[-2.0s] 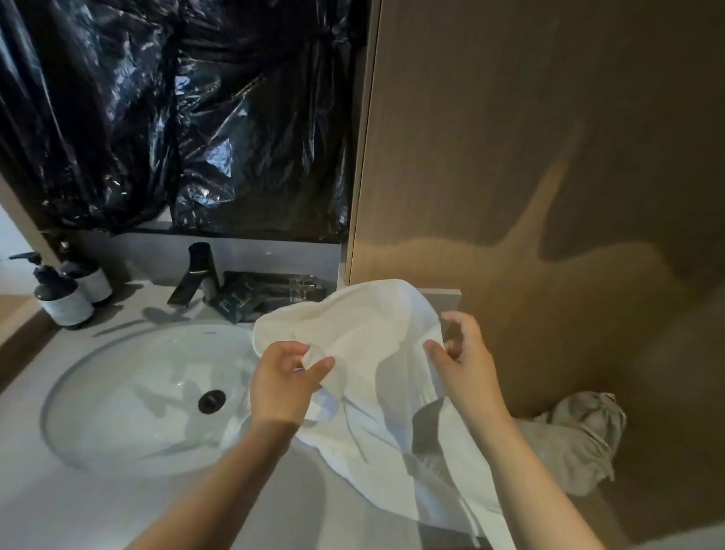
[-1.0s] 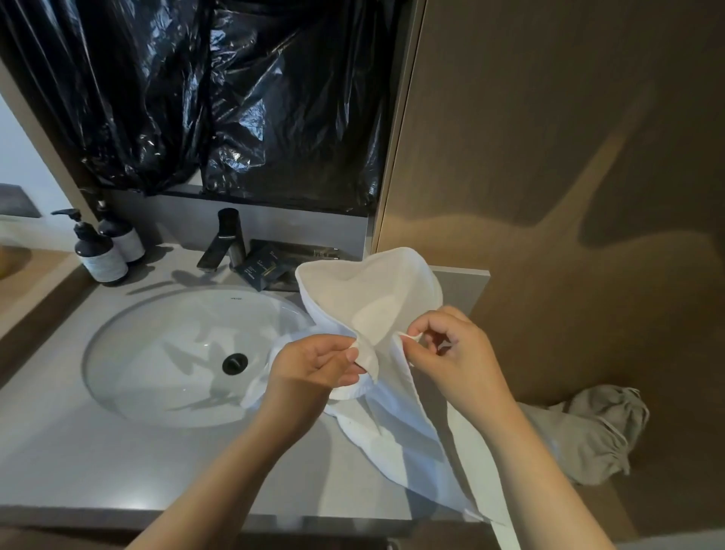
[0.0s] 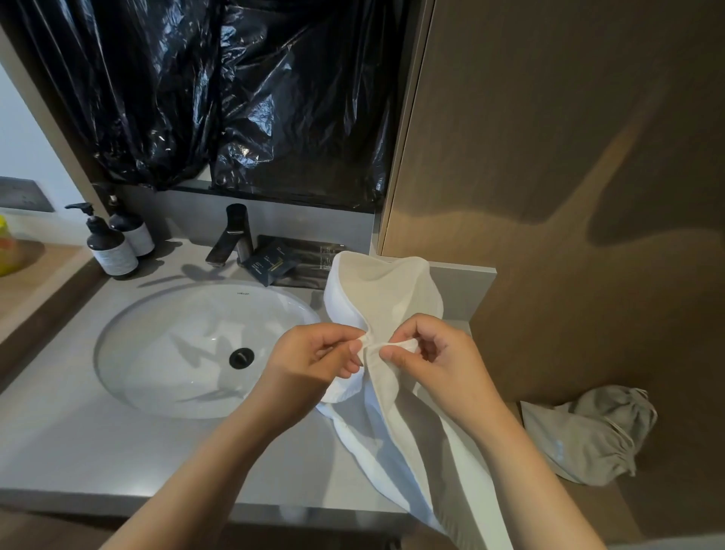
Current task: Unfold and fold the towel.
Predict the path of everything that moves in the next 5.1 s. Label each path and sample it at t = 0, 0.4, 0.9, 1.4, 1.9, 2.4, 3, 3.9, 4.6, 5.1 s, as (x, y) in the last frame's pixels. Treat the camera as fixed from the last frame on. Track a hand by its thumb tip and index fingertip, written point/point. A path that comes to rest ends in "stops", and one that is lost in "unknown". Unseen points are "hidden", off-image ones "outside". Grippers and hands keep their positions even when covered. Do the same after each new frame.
white towel: (391, 386) (388, 383) (380, 385) (343, 356) (338, 339) (370, 245) (431, 207) (424, 247) (408, 321) (416, 359)
left hand: (356, 342)/(373, 344) (361, 342)/(378, 353) (353, 328)/(354, 337) (302, 231)/(301, 244) (276, 190)/(276, 200) (264, 79)/(270, 88) (277, 2)/(282, 21) (302, 45)/(311, 61) (437, 204)/(450, 204) (429, 269)/(438, 258)
right hand: (381, 348)/(393, 351) (377, 347)/(389, 348) (391, 338)/(395, 345) (438, 343)/(452, 361) (468, 321)/(476, 337) (570, 156)/(568, 168) (664, 65)/(657, 69) (631, 122)/(624, 129) (473, 231)/(468, 198) (468, 267)/(459, 287)

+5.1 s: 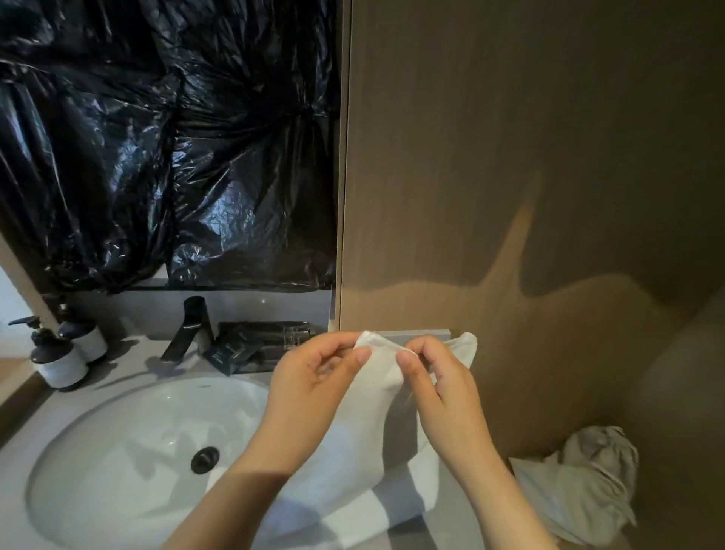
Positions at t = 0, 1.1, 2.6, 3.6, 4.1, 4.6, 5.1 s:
white towel: (362, 448) (363, 443) (427, 328) (417, 381) (415, 385) (409, 390) (403, 402)
left hand: (365, 355)/(372, 344) (355, 398)/(342, 442) (297, 247)/(279, 270) (293, 315)/(293, 312) (283, 306)/(285, 302) (275, 326)/(272, 333) (275, 330)/(269, 343)
right hand: (401, 347)/(398, 367) (401, 326)/(393, 335) (606, 136)/(581, 171) (595, 260)/(580, 271) (592, 269)/(580, 278) (583, 278)/(573, 285) (578, 301)/(572, 308)

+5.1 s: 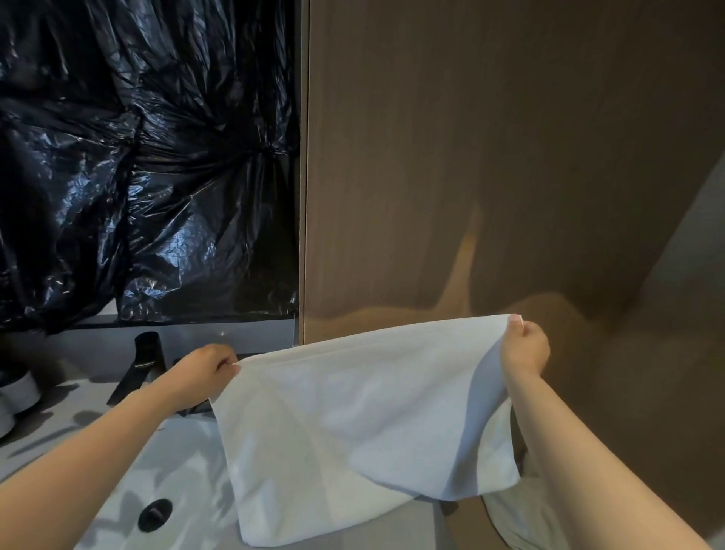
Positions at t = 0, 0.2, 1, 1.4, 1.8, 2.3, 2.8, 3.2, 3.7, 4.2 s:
white towel: (368, 425) (364, 423) (358, 439) (363, 444) (374, 442) (397, 417) (417, 386) (428, 350) (404, 301) (385, 320)
left hand: (237, 362)/(231, 376) (256, 341)/(255, 353) (339, 357)/(325, 358) (343, 357)/(337, 363) (368, 375)/(357, 359) (364, 404)/(361, 391) (336, 397)/(328, 407) (300, 344)/(297, 353) (281, 193)/(282, 194) (265, 187)/(269, 185)
right hand: (518, 318)/(514, 325) (502, 334)/(515, 334) (379, 341)/(388, 361) (371, 343)/(375, 358) (393, 327)/(391, 341) (425, 284)/(421, 299) (477, 238)/(468, 255) (521, 208)/(507, 222) (590, 163)/(574, 175) (551, 192)/(535, 215)

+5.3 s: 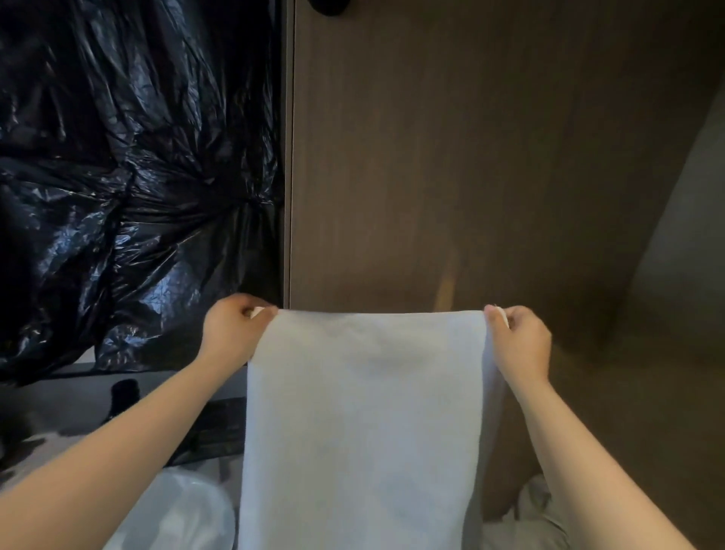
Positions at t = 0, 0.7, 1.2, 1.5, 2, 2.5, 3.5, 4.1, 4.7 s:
white towel: (365, 425) (354, 487) (341, 541) outside outside outside (304, 450) (301, 421) (302, 439)
left hand: (271, 305)/(273, 309) (318, 375)/(323, 391) (326, 440)/(331, 438) (313, 461)/(322, 461) (312, 476)/(323, 473) (315, 487)/(314, 473) (236, 319)/(241, 310) (240, 289)/(249, 279) (272, 297)/(280, 288)
right hand: (495, 305)/(494, 319) (400, 371)/(402, 394) (351, 435)/(352, 444) (355, 449)/(340, 423) (341, 459)/(344, 470) (332, 466)/(335, 476) (379, 329)/(396, 336) (375, 309)/(402, 322) (367, 328)/(388, 317)

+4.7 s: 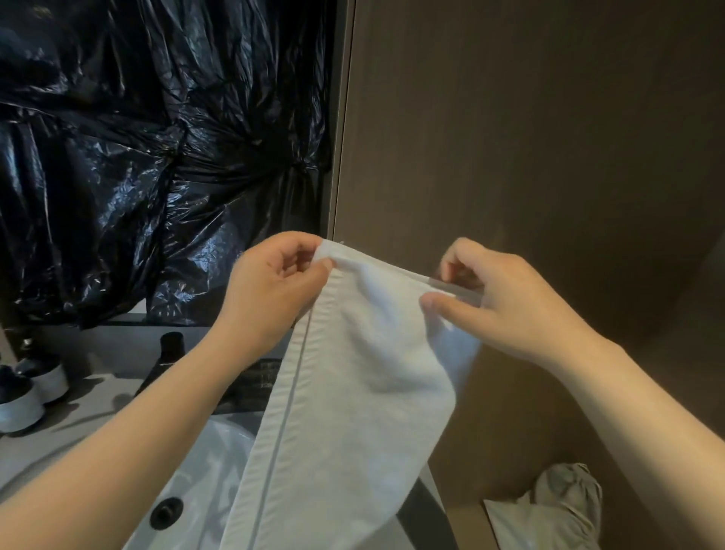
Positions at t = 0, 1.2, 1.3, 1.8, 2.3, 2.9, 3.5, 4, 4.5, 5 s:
white towel: (351, 397) (349, 418) (344, 414) outside outside (390, 532) (364, 528) (349, 525) (347, 527) (352, 520)
left hand: (326, 259)/(336, 249) (335, 361)/(329, 374) (334, 359)/(321, 377) (363, 547)/(359, 502) outside (311, 460)/(303, 465) (259, 548)/outside outside (243, 531)/(246, 544) (268, 501)/(257, 499)
right hand: (421, 296)/(442, 287) (408, 305)/(417, 299) (416, 310)/(425, 319) (491, 468)/(505, 489) (491, 482)/(504, 510) (478, 437)/(489, 453) (376, 516)/(380, 512) (319, 516)/(322, 547) (330, 547)/outside (328, 526)/(357, 503)

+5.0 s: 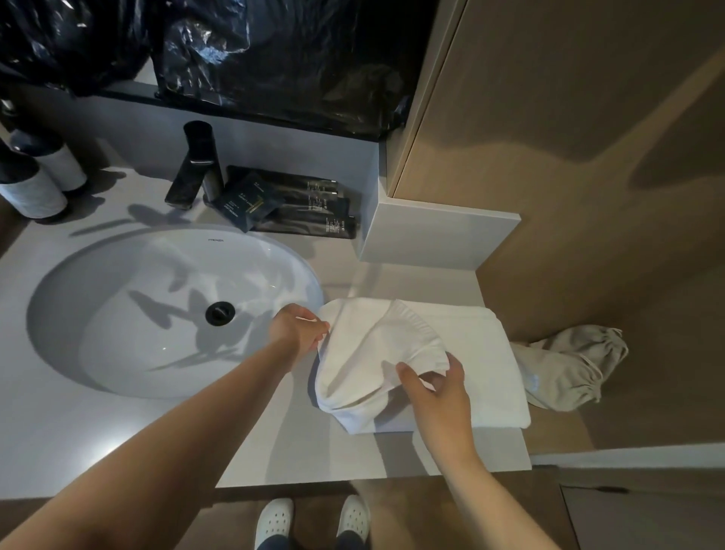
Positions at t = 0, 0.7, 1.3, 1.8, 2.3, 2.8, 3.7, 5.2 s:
left hand: (326, 324)/(316, 322) (315, 311)/(307, 309) (322, 373)/(332, 397) (315, 378)/(306, 381) (329, 391)/(326, 395) (332, 387)/(328, 390) (326, 381)/(319, 384) (314, 345)/(321, 358)
right hand: (401, 362)/(428, 344) (376, 386)/(392, 374) (380, 389)/(393, 382) (384, 383)/(390, 372) (363, 394)/(365, 374) (391, 427)/(390, 417) (386, 422)/(382, 404) (375, 371)/(376, 376)

